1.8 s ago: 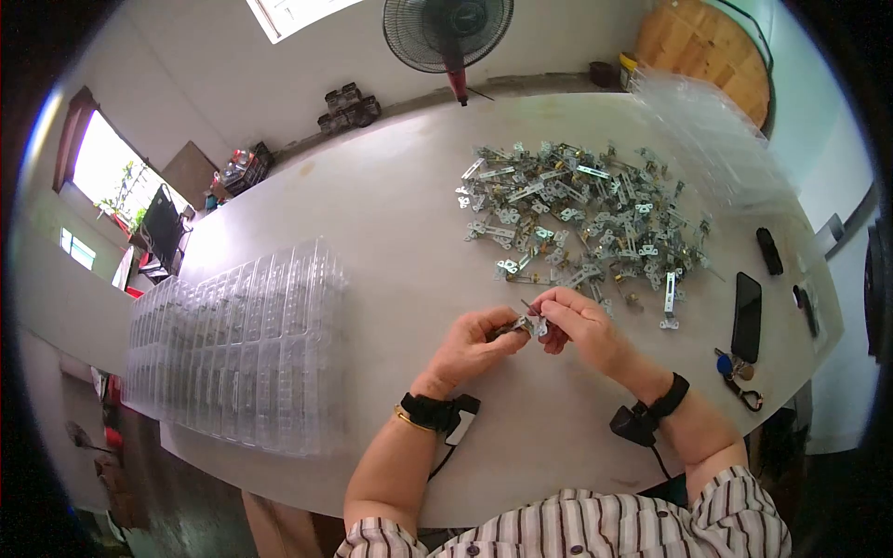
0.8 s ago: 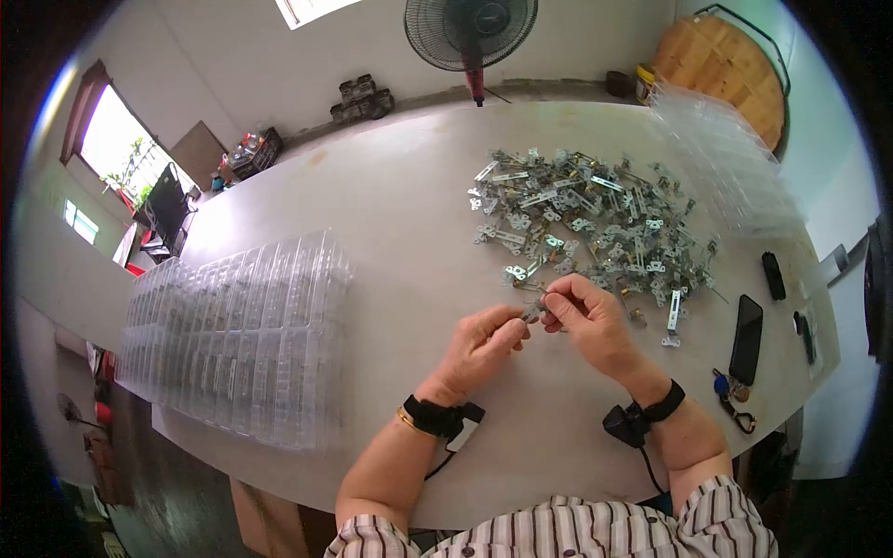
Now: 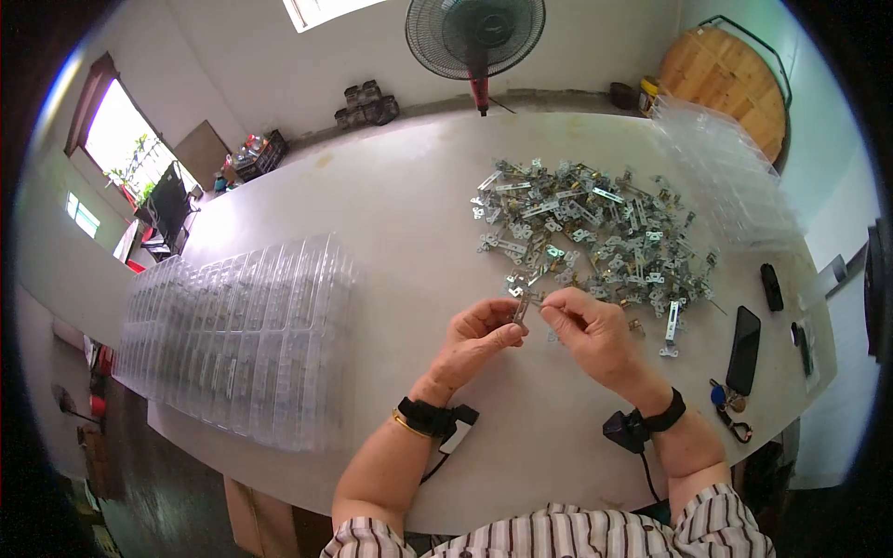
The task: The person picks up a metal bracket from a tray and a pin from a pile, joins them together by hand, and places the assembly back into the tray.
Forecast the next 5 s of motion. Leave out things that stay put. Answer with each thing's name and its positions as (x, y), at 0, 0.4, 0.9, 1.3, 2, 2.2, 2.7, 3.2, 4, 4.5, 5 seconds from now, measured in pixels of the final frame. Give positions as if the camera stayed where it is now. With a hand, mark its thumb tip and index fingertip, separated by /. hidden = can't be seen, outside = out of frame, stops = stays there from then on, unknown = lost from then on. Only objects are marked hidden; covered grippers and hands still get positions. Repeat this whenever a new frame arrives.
slotted metal bracket: (520, 311) (519, 316) (531, 321) (489, 288) (451, 295) (451, 292) (445, 273) (310, 228) (239, 292) (245, 290) hidden
thin metal pin: (536, 303) (535, 313) (533, 331) (508, 362) (505, 381) stops
left hand: (516, 327)/(521, 304) (520, 330)/(520, 303) (526, 337)/(522, 303) (486, 299)/(487, 285) (452, 285)/(452, 294) (459, 287)/(451, 295) (444, 280)/(433, 282) (309, 241)/(302, 245) (245, 298)/(236, 300) (251, 300)/(241, 304) (254, 289)/(248, 290)
right hand: (552, 311)/(555, 308) (545, 321)/(545, 315) (542, 330)/(545, 333) (525, 370)/(526, 376) (519, 385)/(520, 390) stops

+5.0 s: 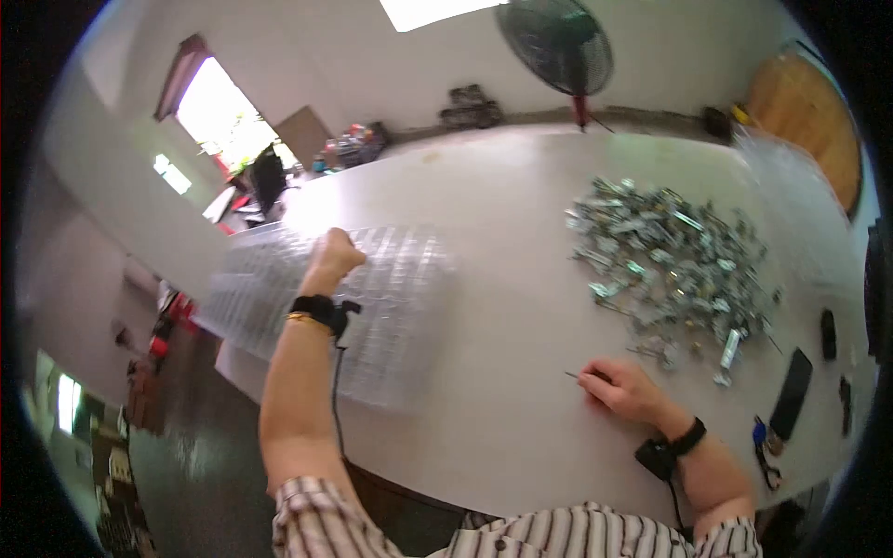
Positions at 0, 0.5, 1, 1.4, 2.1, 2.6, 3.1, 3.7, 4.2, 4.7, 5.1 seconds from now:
thin metal pin: (572, 375) (565, 411) (554, 449) (556, 448) (555, 447) (555, 444) (558, 443) (559, 439) (584, 408) (592, 370) (597, 340)
slotted metal bracket: hidden hidden hidden hidden (607, 290) (667, 302) (639, 320) (600, 349) (593, 351) (597, 342) (595, 338)
left hand: (357, 260)/(351, 260) (618, 298)/(615, 283) (662, 345)/(665, 327) (662, 315)/(646, 306) (661, 318)/(644, 309) (659, 306)/(649, 301) (648, 312)/(635, 324) (600, 321)/(602, 333) (596, 324)/(598, 338) (596, 336)/(595, 349) (587, 330)/(598, 348)
right hand: (586, 380)/(585, 387) (581, 412)/(577, 410) (570, 447)/(567, 446) (572, 449)/(568, 445) (569, 447)/(567, 443) (572, 445)/(568, 442) (573, 445)/(571, 442) (573, 437)/(569, 438) (588, 399)/(587, 401) (626, 327)/(623, 327) (625, 324)/(620, 325)

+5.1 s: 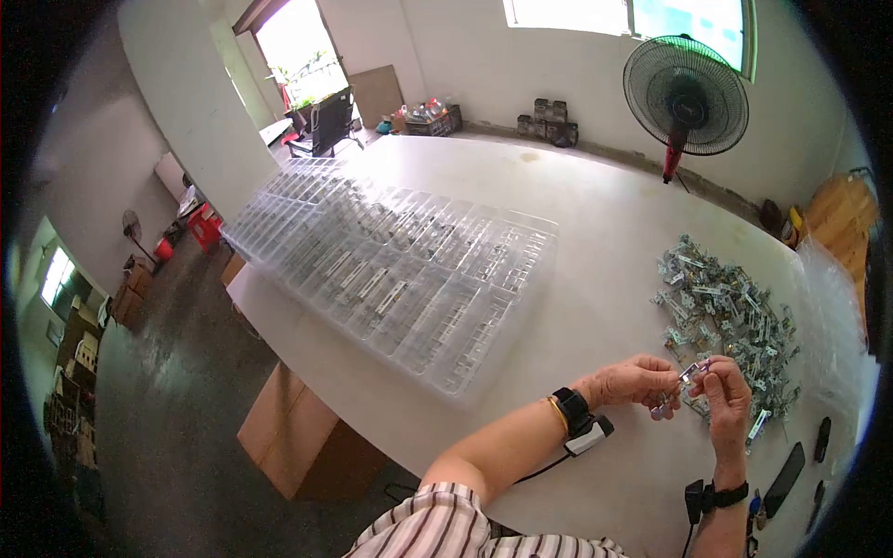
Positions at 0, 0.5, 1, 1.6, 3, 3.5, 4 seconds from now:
thin metal pin: (681, 384) (693, 350) (686, 354) stops
slotted metal bracket: (679, 382) (651, 377) (652, 365) (656, 370) (651, 365) (661, 372) (677, 372)
left hand: (677, 373)/(676, 392) (669, 349)/(668, 374) (665, 340)/(663, 360) (672, 355)/(664, 369) (663, 341)/(660, 360) (670, 352)/(664, 371) (673, 362)/(665, 379)
right hand: (709, 376)/(703, 376) (703, 357)/(700, 356) (696, 362)/(694, 363) (698, 367)/(701, 359) (693, 366)/(690, 370) (695, 371)/(695, 372) (693, 377)/(685, 369)

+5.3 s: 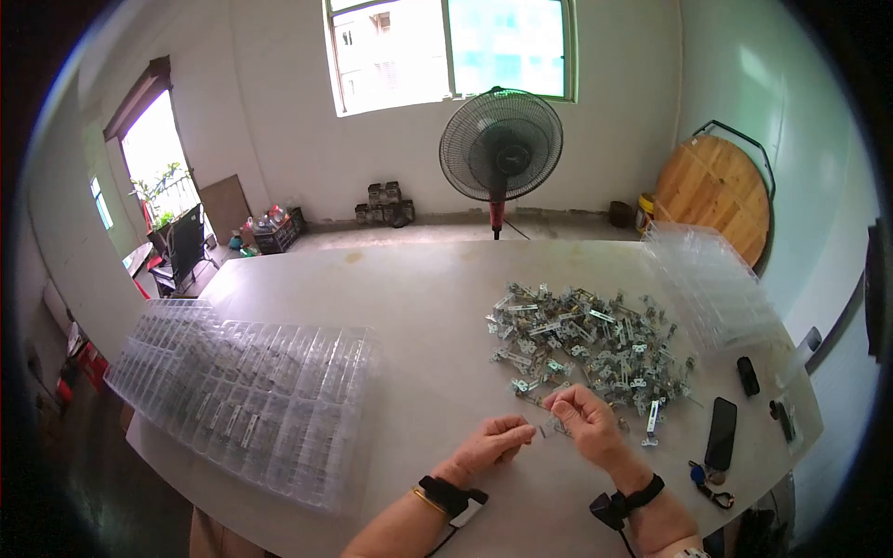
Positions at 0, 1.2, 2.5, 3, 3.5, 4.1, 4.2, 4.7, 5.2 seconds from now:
slotted metal bracket: (541, 430) (520, 403) (514, 418) (517, 418) (525, 420) (523, 424) (517, 420) (513, 419) (523, 425)
left hand: (534, 427)/(531, 444) (505, 401)/(523, 384) (515, 408)/(517, 422) (515, 409)/(517, 421) (528, 420)/(526, 430) (528, 422)/(528, 435) (516, 412)/(520, 424) (511, 407)/(515, 421) (524, 420)/(525, 430)
right hand: (558, 403)/(553, 406) (554, 400)/(548, 407) (542, 417)/(541, 415) (542, 418)/(543, 416) (540, 422)/(538, 416) (555, 406)/(555, 406) (554, 404)/(553, 408) (543, 413)/(544, 415) (547, 414)/(544, 415)

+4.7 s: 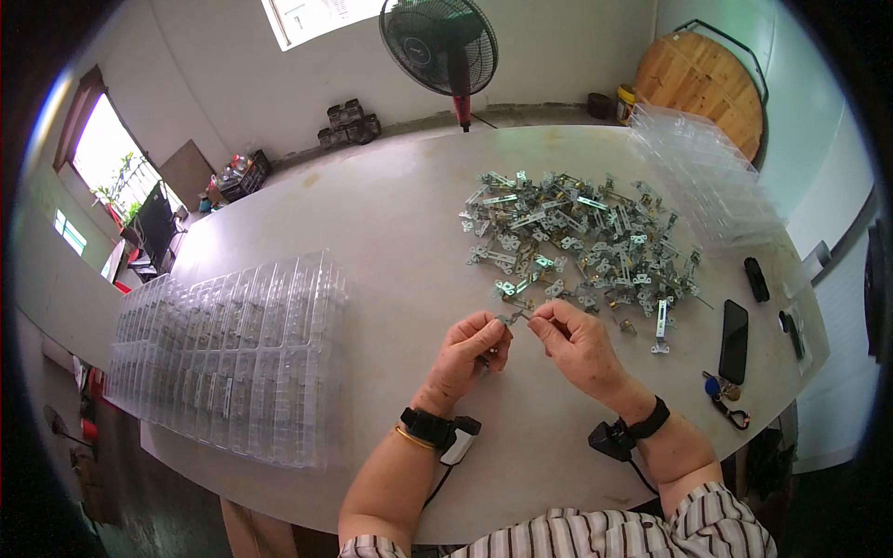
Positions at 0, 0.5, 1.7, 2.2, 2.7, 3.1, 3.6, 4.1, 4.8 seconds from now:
thin metal pin: (526, 317) (525, 323) (515, 310) (536, 302) (538, 298) (525, 315) (519, 331) (545, 301) hidden
slotted metal bracket: (500, 332) (512, 339) (514, 333) (514, 331) (518, 314) (513, 317) (519, 326) (531, 334) (541, 336)
left hand: (495, 319)/(502, 334) (513, 333)/(516, 344) (523, 336)/(515, 342) (504, 324)/(519, 327) (510, 327)/(523, 323) (510, 328)/(515, 317) (520, 335)/(522, 324) (518, 337)/(527, 328) (540, 349)/(529, 339)
right hand: (534, 323)/(536, 324) (539, 324)/(535, 325) (529, 316)/(528, 321) (547, 304)/(543, 303) (551, 304)/(555, 298) (536, 323)/(542, 319) (536, 330)/(538, 328) (555, 305)/(549, 308) (568, 309)/(562, 314)

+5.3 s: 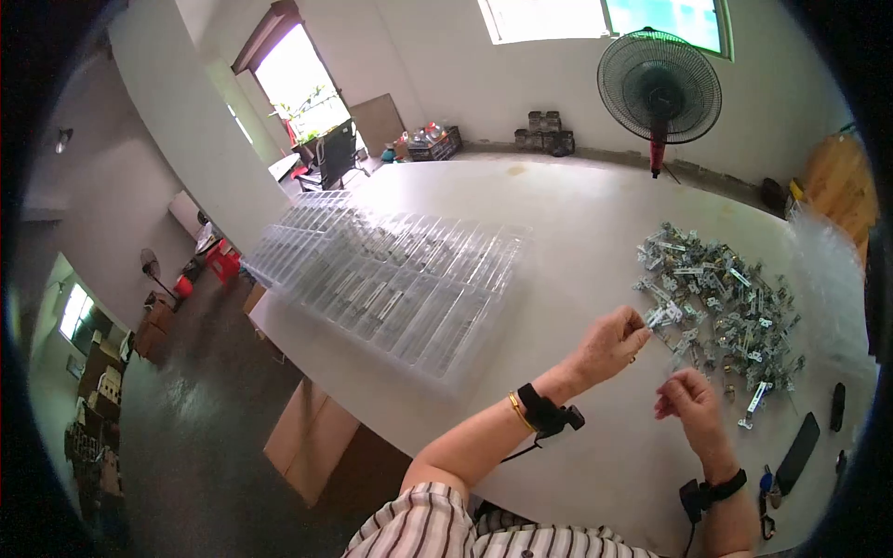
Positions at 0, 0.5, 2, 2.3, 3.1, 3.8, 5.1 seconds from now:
thin metal pin: hidden (637, 414) (634, 436) (630, 451) (629, 455) (629, 454) (676, 381)
slotted metal bracket: (652, 321) (473, 276) hidden hidden hidden hidden hidden
slotted metal bracket: (684, 384) (684, 384) (684, 384) (684, 384) (664, 394) (666, 380) (659, 378)
left hand: (646, 333)/(639, 334) (467, 277)/(461, 280) (623, 336)/(615, 329) (675, 360)/(676, 349) (660, 385)/(669, 371) (682, 377)/(674, 376) (661, 379)/(654, 374)
right hand: (675, 379)/(669, 385) (648, 417)/(642, 426) (646, 441)/(641, 439) (646, 453)/(639, 452) (644, 456)/(638, 455) (643, 457)/(636, 456) (681, 378)/(679, 379)

